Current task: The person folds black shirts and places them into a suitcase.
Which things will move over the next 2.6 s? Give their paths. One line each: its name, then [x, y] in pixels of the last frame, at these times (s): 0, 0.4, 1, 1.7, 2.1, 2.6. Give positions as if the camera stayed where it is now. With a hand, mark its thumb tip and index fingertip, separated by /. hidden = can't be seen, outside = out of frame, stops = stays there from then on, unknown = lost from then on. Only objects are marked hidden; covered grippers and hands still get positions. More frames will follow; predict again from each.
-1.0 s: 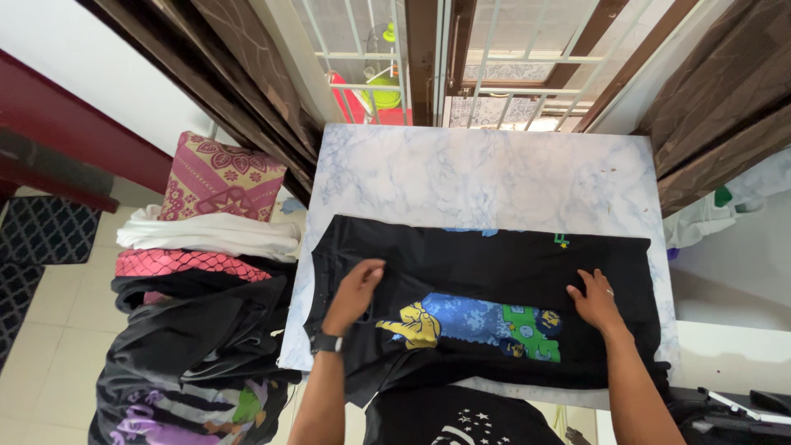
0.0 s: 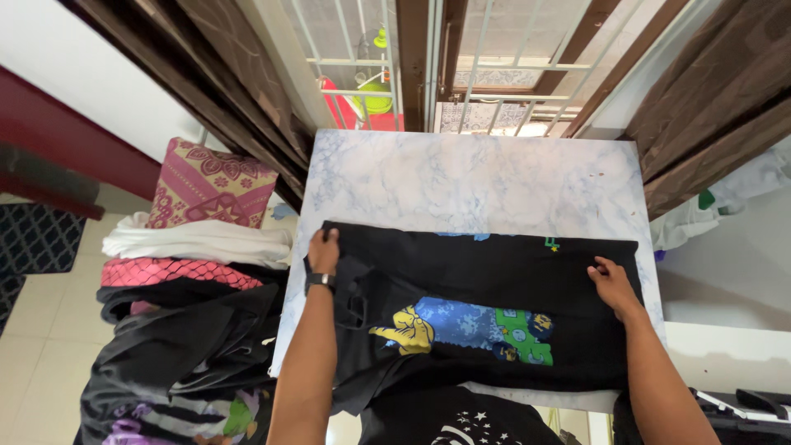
black T-shirt with yellow, blue and green print: [476, 315] [485, 311] [489, 313] [484, 300] [483, 300] [474, 311]
left hand: [336, 227]/[322, 227] [343, 226]/[328, 230] [336, 228]/[333, 238] [351, 240]/[326, 226] [341, 246]/[321, 231] [377, 309]/[371, 300]
right hand: [585, 264]/[593, 253] [627, 239]/[652, 236] [653, 231]/[656, 236] [632, 236]/[646, 242] [643, 234]/[653, 228] [447, 277]/[447, 265]

